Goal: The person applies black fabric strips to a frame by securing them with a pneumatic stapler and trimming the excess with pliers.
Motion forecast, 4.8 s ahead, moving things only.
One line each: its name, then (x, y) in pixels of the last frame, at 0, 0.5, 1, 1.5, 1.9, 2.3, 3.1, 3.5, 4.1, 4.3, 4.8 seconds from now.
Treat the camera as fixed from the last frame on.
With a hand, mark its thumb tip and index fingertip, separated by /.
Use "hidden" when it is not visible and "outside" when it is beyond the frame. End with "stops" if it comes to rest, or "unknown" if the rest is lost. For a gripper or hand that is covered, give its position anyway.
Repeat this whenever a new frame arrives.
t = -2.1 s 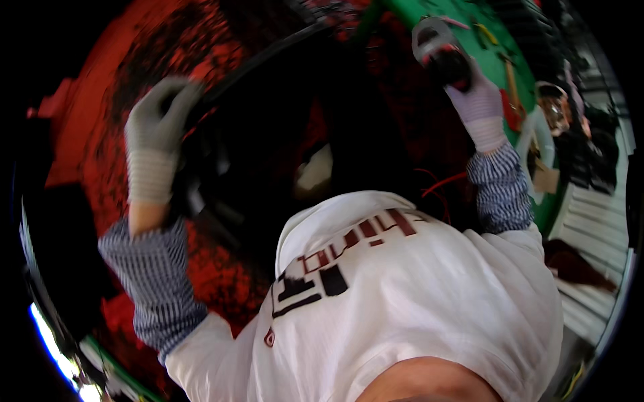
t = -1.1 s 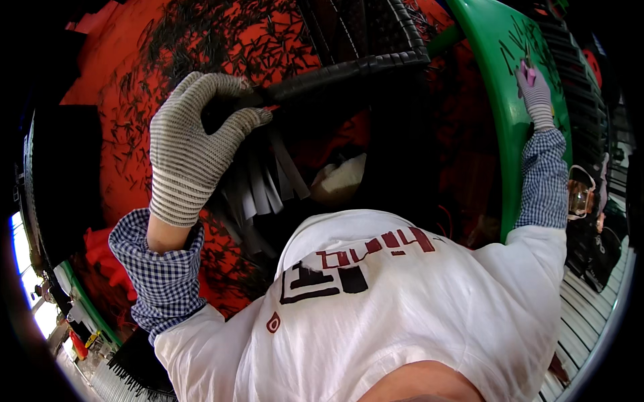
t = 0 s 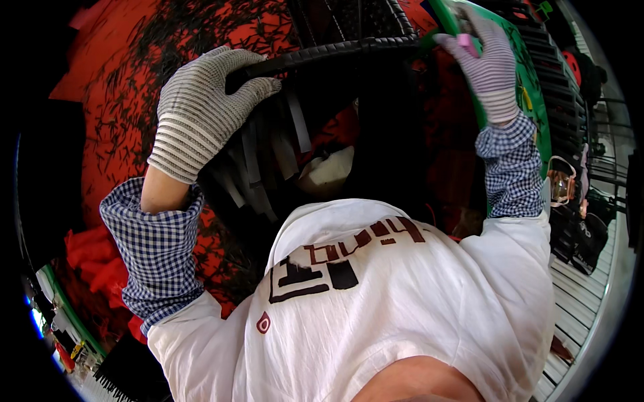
pink-handled cutting pliers: (465, 38) (479, 61) (496, 96) stops
black woven frame with strips: (317, 55) (323, 59) (299, 77) (307, 70) (301, 75) (306, 70) (301, 72) (289, 102) (257, 128) (260, 130) (259, 137)
left hand: (264, 84)/(255, 59) (262, 85)/(262, 59) (260, 79)/(261, 53) (284, 90)/(268, 60) (286, 85)/(264, 60) (284, 87)/(261, 61) (255, 85)/(262, 63) (253, 92)/(255, 73) (250, 131)/(260, 104) (252, 137)/(264, 108) (259, 129)/(267, 126)
right hand: (439, 38)/(458, 11) (476, 50)/(484, 37) (294, 90)/(277, 58) (301, 52)/(299, 49) (291, 33)/(294, 31) (262, 21)/(274, 19) (264, 65)/(278, 62) (261, 72)/(261, 67) (273, 148)/(253, 151) (280, 154)/(264, 153) (265, 151)/(250, 150)

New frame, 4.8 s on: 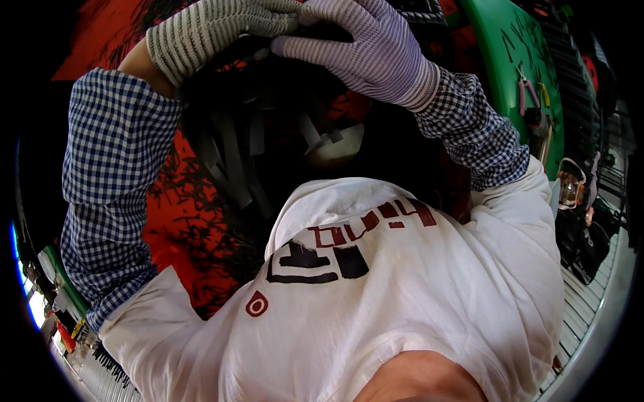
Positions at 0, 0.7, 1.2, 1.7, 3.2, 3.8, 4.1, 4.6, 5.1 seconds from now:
grey and red pneumatic stapler: (534, 119) (534, 119) (534, 119) (534, 119) (551, 81) (308, 38) (301, 79) (297, 77) (357, 53)
black woven frame with strips: (297, 32) (291, 46) (322, 5) (330, 28) outside outside outside outside outside
left hand: (299, 22)/(306, 31) outside/(300, 2) outside (287, 15)/outside outside outside outside outside outside
right hand: (305, 50)/(286, 36) (300, 31)/(276, 25) outside outside (542, 83)/(559, 83) (343, 78)/(336, 16) (340, 95)/(318, 48) (336, 89)/(322, 49) (383, 82)/(390, 39)

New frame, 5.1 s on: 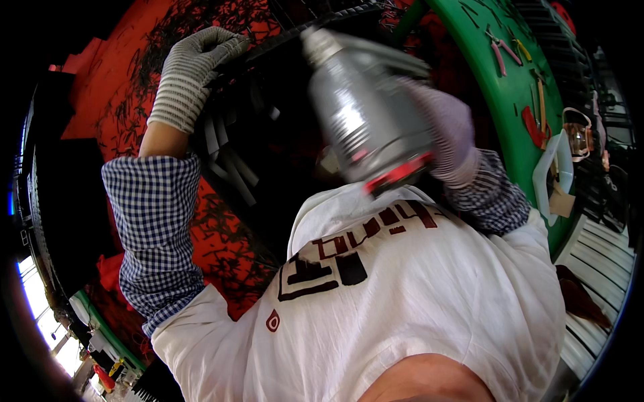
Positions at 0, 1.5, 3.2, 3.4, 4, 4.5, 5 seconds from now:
grey and red pneumatic stapler: (367, 111) hidden (498, 77) stops
pink-handled cutting pliers: (501, 51) (335, 21) (492, 57) stops
black woven frame with strips: (287, 40) (277, 46) (249, 82) (254, 55) (269, 51) (287, 54) (259, 71)
left hand: (243, 38)/(238, 43) (253, 77)/(228, 67) (227, 73)/(211, 56) (238, 72)/(218, 56) (247, 73)/(226, 57) (244, 72)/(239, 53) (245, 84)/(249, 60)
right hand: (393, 123)/(393, 80) (347, 32)/outside (230, 68)/(212, 45) (224, 39)/(224, 35) (215, 27)/(240, 28) (247, 53)/(255, 49) (277, 109)/(255, 112)

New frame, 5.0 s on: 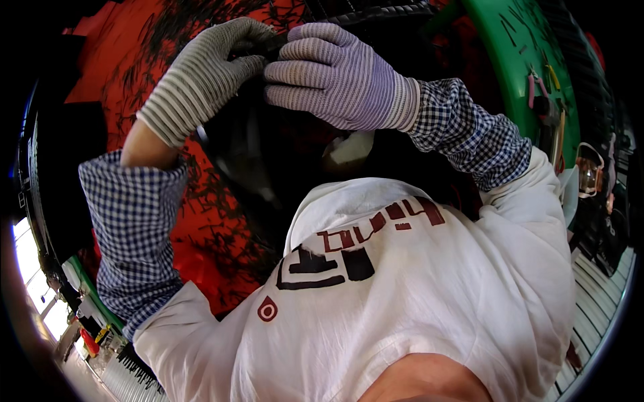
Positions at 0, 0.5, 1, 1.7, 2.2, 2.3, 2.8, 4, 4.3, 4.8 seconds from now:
grey and red pneumatic stapler: (541, 107) (541, 107) (541, 107) (541, 107) (541, 107) (541, 107) (541, 107) (545, 67) (579, 37) (305, 83)
black woven frame with strips: (280, 42) (272, 89) (270, 78) (274, 61) (276, 60) (275, 60) (282, 59) (244, 22) (250, 24) (224, 38)
left hand: (260, 57)/(271, 30) (249, 64)/(263, 45) (262, 22)/(273, 31) (248, 58)/(229, 33) (239, 59)/(216, 41) (244, 58)/(221, 41) (248, 54)/(233, 34) (179, 57)/(177, 58) (188, 52)/(188, 52) (190, 45)/(189, 39)
right hand: (295, 93)/(265, 91) (281, 82)/(249, 75) (290, 72)/(266, 61) (214, 31)/(235, 19) (212, 38)/(225, 31) (215, 34)/(229, 28) (226, 31)/(234, 25) (542, 86)/(558, 79) (566, 51)/(564, 50) (333, 121)/(302, 34)

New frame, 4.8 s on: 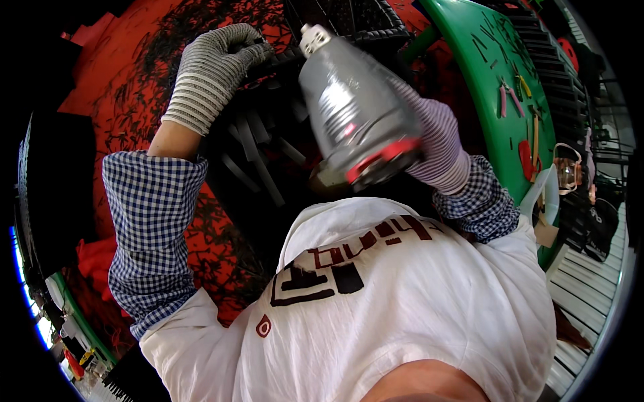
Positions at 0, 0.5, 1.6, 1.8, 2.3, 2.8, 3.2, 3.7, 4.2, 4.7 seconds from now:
grey and red pneumatic stapler: (352, 109) (327, 155) (480, 97) (503, 116) stops
pink-handled cutting pliers: (508, 97) (508, 97) (508, 97) (508, 97) (497, 99) (429, 30) (297, 34) outside (450, 42) (480, 85)
black woven frame with strips: (292, 52) (314, 53) (328, 52) (312, 57) (304, 62) (313, 50) (300, 66) (295, 43) (306, 48) (263, 69)
left hand: (263, 48)/(260, 42) (263, 48)/(261, 49) (269, 64)/(255, 68) (246, 84)/(238, 87) (249, 84)/(244, 82) (264, 90)/(239, 68) (255, 81)/(233, 59) (254, 75)/(236, 58) (240, 70)/(243, 57) (253, 82)/(249, 58)
right hand: (373, 141)/(370, 79) (356, 155)/(337, 114) (470, 122)/(489, 92) (494, 137)/(510, 129) (494, 97)/(504, 91) (422, 34)/(419, 1) (309, 46)/(289, 17) (402, 10)/outside (456, 47)/(464, 33) (277, 85)/(265, 69)

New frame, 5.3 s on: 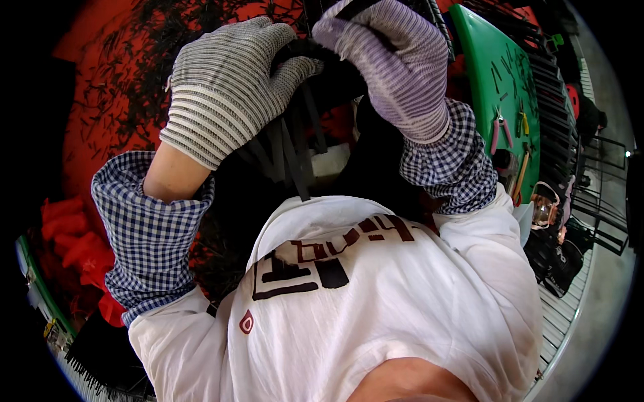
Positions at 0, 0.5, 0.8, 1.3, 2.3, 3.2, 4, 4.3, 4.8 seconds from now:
black woven frame with strips: (317, 52) (329, 57) (334, 55) (307, 41) (288, 65) (245, 106) (264, 100) (276, 94) (316, 59)
left hand: (297, 64)/(276, 36) (291, 63)/(277, 33) (294, 59)/(294, 32) (263, 53)/(269, 33) (245, 73)/(263, 58) (243, 68)/(253, 63) (241, 84)/(234, 56) (246, 81)/(230, 58) (265, 76)/(252, 59)
right hand: (319, 24)/(321, 26) (278, 1)/(311, 14) (283, 33)/(290, 30) (293, 100)/(268, 89) (288, 144)/(278, 132) (258, 105)/(246, 95) (246, 69)/(248, 60) (247, 54)/(248, 42) (368, 30)/(385, 42)

